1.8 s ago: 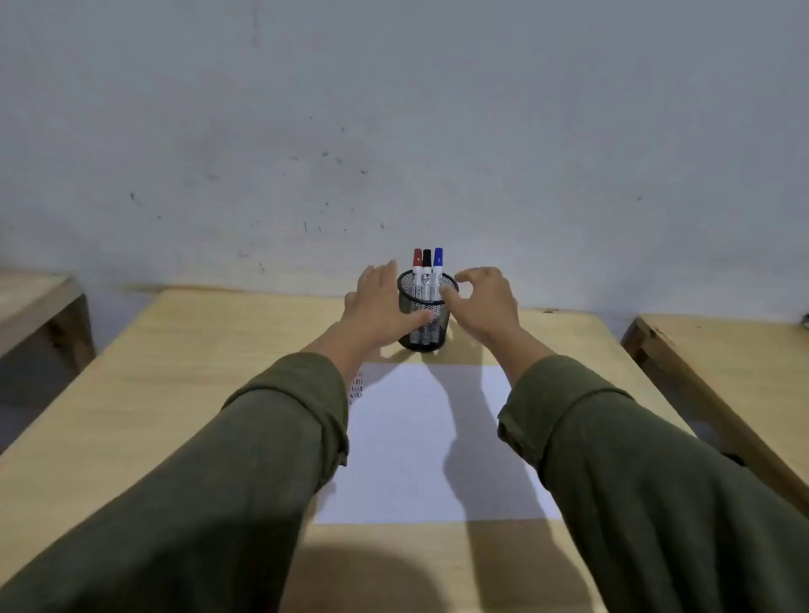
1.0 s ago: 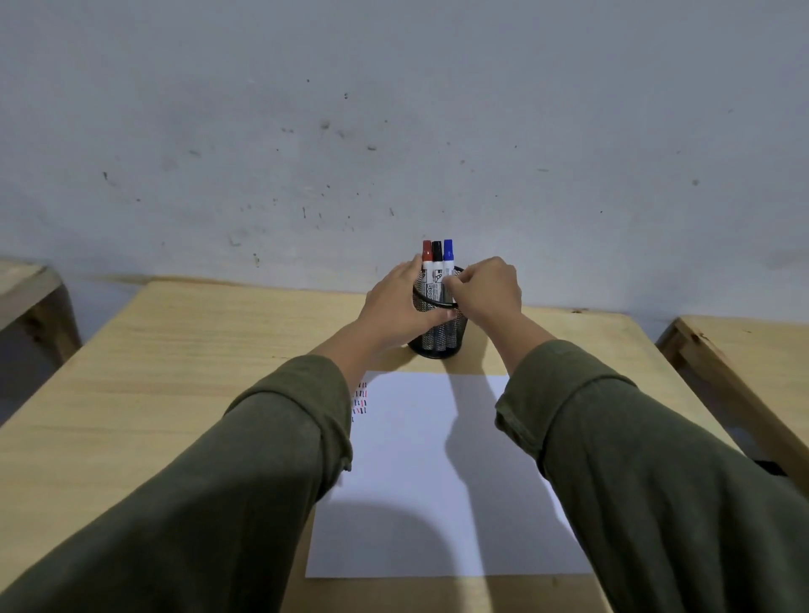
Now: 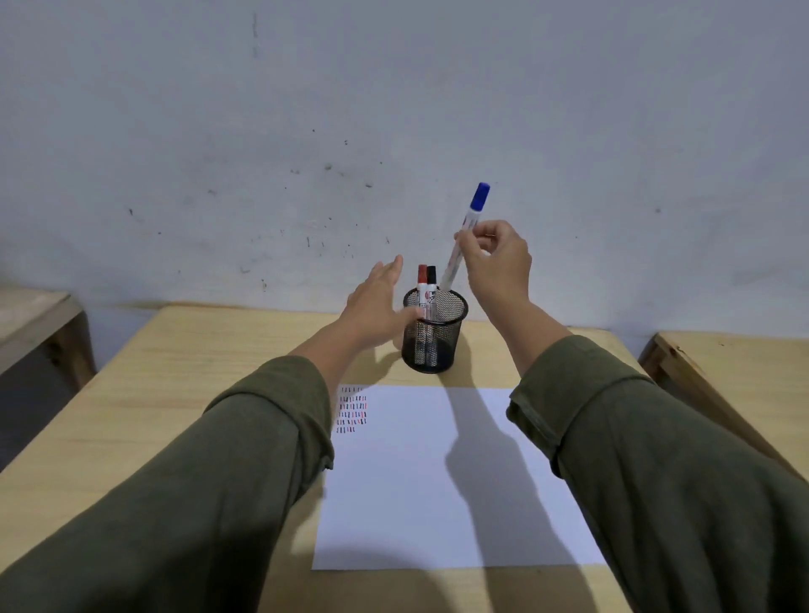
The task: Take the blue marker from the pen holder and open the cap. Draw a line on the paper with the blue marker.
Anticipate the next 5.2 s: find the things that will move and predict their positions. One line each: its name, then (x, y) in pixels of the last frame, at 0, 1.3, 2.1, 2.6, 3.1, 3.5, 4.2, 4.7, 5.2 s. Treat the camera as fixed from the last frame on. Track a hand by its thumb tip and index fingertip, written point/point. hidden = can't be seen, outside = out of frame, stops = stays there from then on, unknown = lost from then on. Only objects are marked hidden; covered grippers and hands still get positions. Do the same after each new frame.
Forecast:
blue marker: (464, 238) (481, 326) (451, 397) (421, 419) (417, 416) (410, 417) (411, 417) (438, 404) (470, 360)
blue marker cap: (480, 196) (398, 319) (311, 397) (320, 429) (320, 429) (320, 429) (320, 429) (307, 421) (362, 362)
left hand: (424, 307)/(399, 252) (403, 328)/(407, 311) (319, 404)/(318, 402) (341, 434)/(319, 430) (345, 438)/(313, 410) (344, 440)/(313, 411) (346, 439)/(313, 412) (318, 422)/(328, 414) (362, 372)/(365, 354)
right hand: (462, 230)/(466, 234) (450, 309)/(439, 306) (410, 397)/(411, 385) (382, 416)/(382, 413) (382, 416)/(382, 414) (373, 419)/(375, 417) (373, 420)/(375, 418) (403, 392)/(401, 394) (428, 351)/(425, 350)

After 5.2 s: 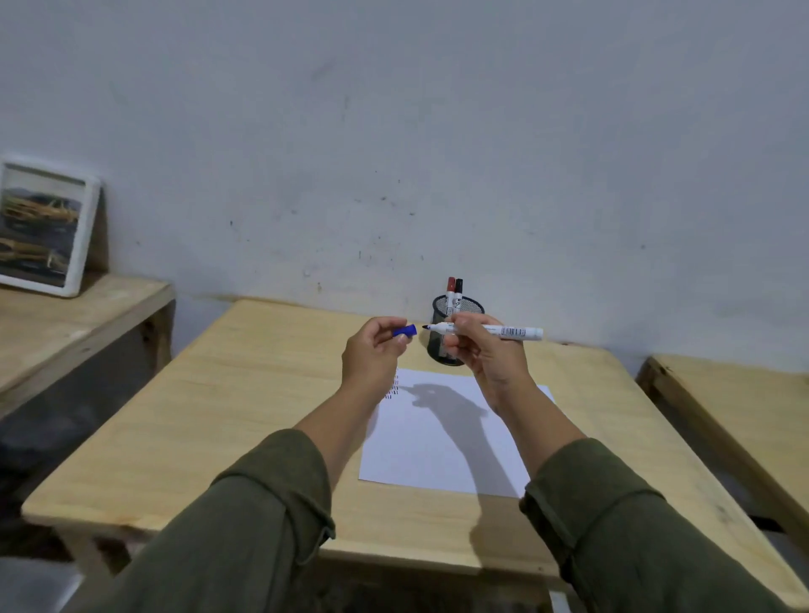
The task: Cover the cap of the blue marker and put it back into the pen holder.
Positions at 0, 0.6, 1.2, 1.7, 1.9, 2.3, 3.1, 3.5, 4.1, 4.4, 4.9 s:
blue marker: (484, 330) (495, 318) (507, 315) (487, 325) (491, 322) (459, 307) (489, 261) (473, 291) (468, 316) (464, 315) (457, 311)
blue marker cap: (404, 331) (432, 319) (451, 315) (432, 322) (438, 321) (422, 300) (500, 228) (477, 262) (475, 291) (469, 288) (457, 284)
left hand: (403, 340)/(407, 325) (432, 323)/(439, 312) (448, 312)/(452, 309) (426, 310)/(428, 312) (433, 311)/(431, 316) (419, 291)/(416, 283) (448, 291)/(435, 274) (450, 307)/(438, 290) stops
right hand: (454, 322)/(452, 320) (466, 312)/(465, 311) (478, 303)/(474, 305) (458, 315)/(453, 314) (462, 313)/(457, 313) (469, 302)/(445, 296) (483, 257)/(507, 212) (470, 279)/(476, 252) (470, 293)/(459, 273) (459, 295)/(455, 276) (454, 295)/(456, 278)

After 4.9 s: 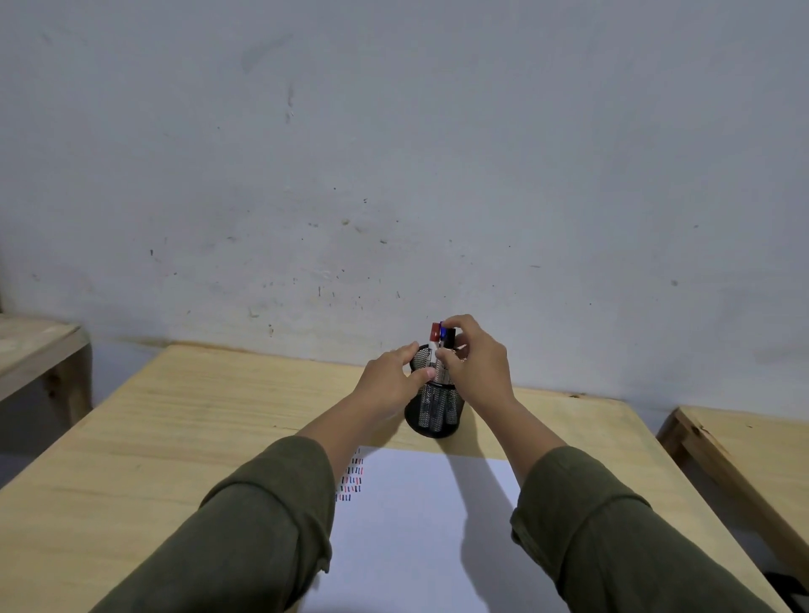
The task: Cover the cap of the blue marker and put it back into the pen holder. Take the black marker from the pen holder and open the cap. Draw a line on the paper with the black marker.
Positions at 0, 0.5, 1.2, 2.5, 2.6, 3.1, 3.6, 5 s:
black marker: (449, 370) (457, 334) (406, 365) (429, 492) (428, 501) (414, 525) (407, 516) (400, 513)
black marker cap: (450, 337) (461, 287) (358, 317) (316, 445) (301, 459) (302, 485) stops
left hand: (433, 367)/(416, 339) (456, 283)/(452, 271) (350, 298)/(357, 294) (307, 434)/(309, 434) (306, 455)/(304, 446) (313, 486)/(309, 488) (320, 479)/(306, 477) (332, 518)/(293, 466)
right hand: (437, 349)/(441, 326) (452, 300)/(488, 244) (426, 360)/(444, 336) (406, 448)/(398, 431) (403, 461)/(395, 438) (398, 481)/(386, 481) (382, 491)/(381, 485) (370, 491)/(374, 489)

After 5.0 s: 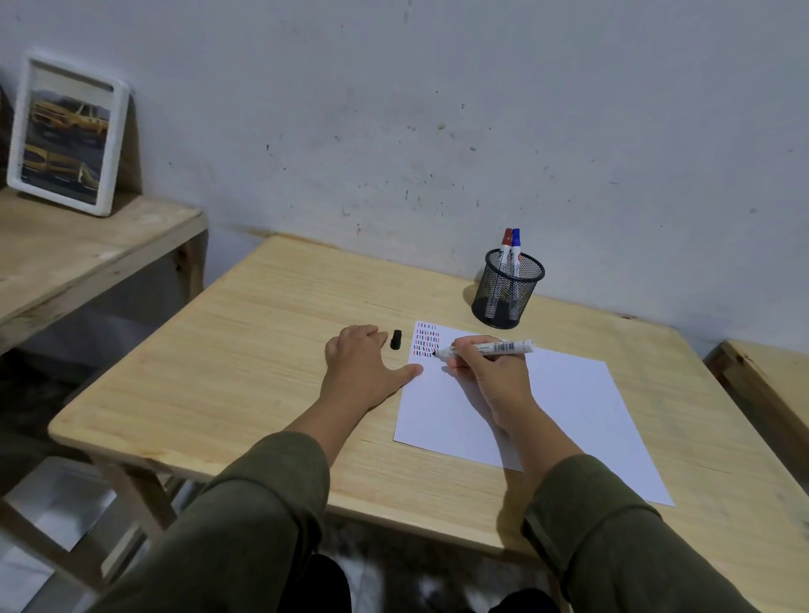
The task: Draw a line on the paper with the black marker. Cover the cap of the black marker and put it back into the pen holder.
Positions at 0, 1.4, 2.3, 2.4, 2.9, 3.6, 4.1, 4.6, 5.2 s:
black marker: (484, 350) (531, 301) (556, 272) (558, 273) (549, 281) (544, 269) (569, 214) (535, 245) (520, 274)
black marker cap: (396, 339) (439, 290) (484, 270) (486, 272) (485, 271) (510, 218) (593, 172) (545, 210) (525, 241)
left hand: (419, 364)/(385, 329) (428, 294)/(435, 270) (478, 277)/(489, 268) (482, 279)/(491, 270) (476, 272)/(484, 267) (498, 227)/(518, 206) (517, 250)/(497, 226) (512, 266)/(487, 242) (513, 266)/(489, 242)
right hand: (452, 345)/(454, 347) (507, 282)/(503, 282) (532, 256)/(528, 251) (530, 258)/(525, 253) (528, 261)/(520, 249) (540, 263)/(543, 256) (561, 218)/(603, 152) (532, 238)/(544, 193) (516, 257)/(522, 225)

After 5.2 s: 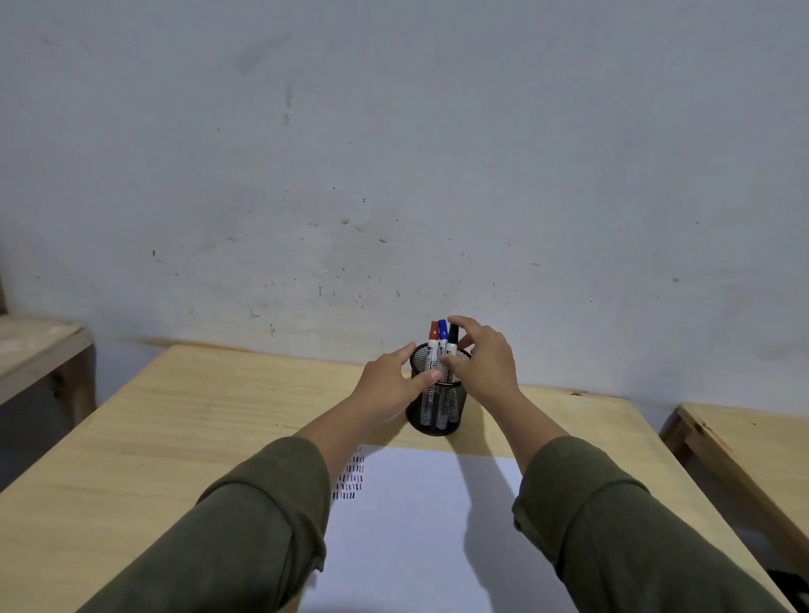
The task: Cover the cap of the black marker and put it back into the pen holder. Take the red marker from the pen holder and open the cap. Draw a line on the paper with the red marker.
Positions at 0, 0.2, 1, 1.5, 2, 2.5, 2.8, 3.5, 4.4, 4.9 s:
black marker: (451, 372) (443, 369) (434, 375) stops
black marker cap: (453, 334) (444, 332) (435, 331) stops
red marker: (431, 368) (431, 368) (431, 369) (434, 360) (459, 348) (443, 389) (478, 458) (429, 523) (416, 517) (402, 521)
red marker cap: (434, 330) (434, 330) (433, 333) (443, 328) (433, 292) (368, 344) (390, 390) (359, 443) (310, 487) (320, 485)
left hand: (439, 369)/(414, 338) (439, 370)/(413, 339) (438, 370)/(413, 339) (423, 338)/(414, 322) (438, 282)/(446, 278) (366, 338)/(376, 329) (379, 380)/(396, 381) (348, 417)/(368, 438) (328, 485)/(324, 482) (344, 499)/(322, 491)
right hand: (445, 353)/(448, 315) (440, 348)/(441, 309) (431, 344)/(428, 319) (438, 341)/(451, 296) (439, 306)/(460, 259) (452, 346)/(471, 318) (447, 373)/(439, 355) (404, 445)/(399, 418) (398, 463)/(390, 463) (378, 489)/(379, 487)

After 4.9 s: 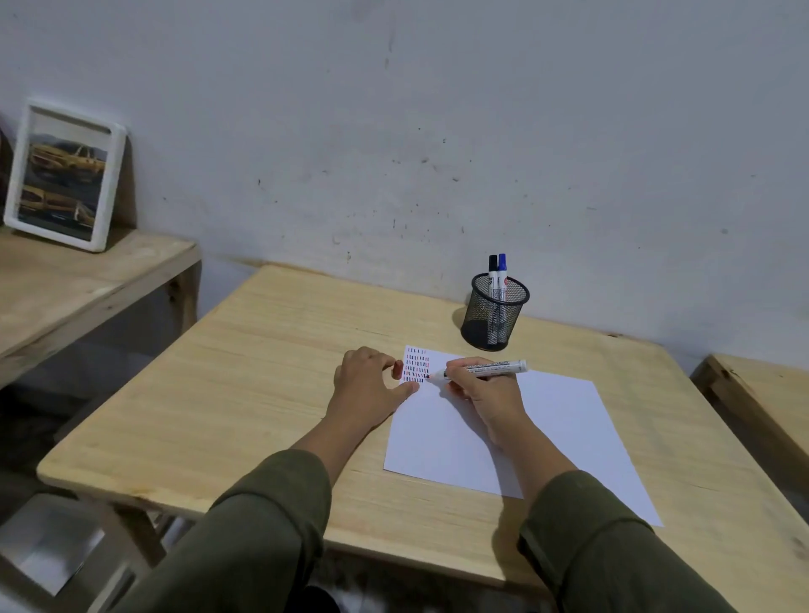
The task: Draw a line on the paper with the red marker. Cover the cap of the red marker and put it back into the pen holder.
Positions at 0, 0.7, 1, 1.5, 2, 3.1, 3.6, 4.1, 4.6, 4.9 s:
red marker: (478, 372) (475, 373) (474, 374) (488, 368) (517, 305) (526, 291) (518, 277) (511, 295) (535, 237) (517, 246)
red marker cap: (397, 369) (397, 369) (397, 369) (395, 364) (426, 297) (463, 291) (461, 269) (481, 246) (545, 193) (528, 207)
left hand: (416, 379)/(397, 375) (415, 379)/(397, 374) (415, 380)/(397, 374) (403, 365)/(406, 356) (418, 304)/(426, 290) (455, 289)/(467, 290) (448, 273)/(462, 267) (471, 250)/(488, 235) (488, 265)/(479, 244) (494, 279)/(480, 256)
right hand: (446, 372)/(447, 369) (443, 374)/(443, 372) (445, 378)/(443, 376) (461, 359)/(458, 360) (486, 295)/(490, 300) (493, 283)/(489, 284) (503, 266)/(488, 262) (507, 287)/(494, 266) (525, 239)/(551, 175) (506, 243)/(532, 194)

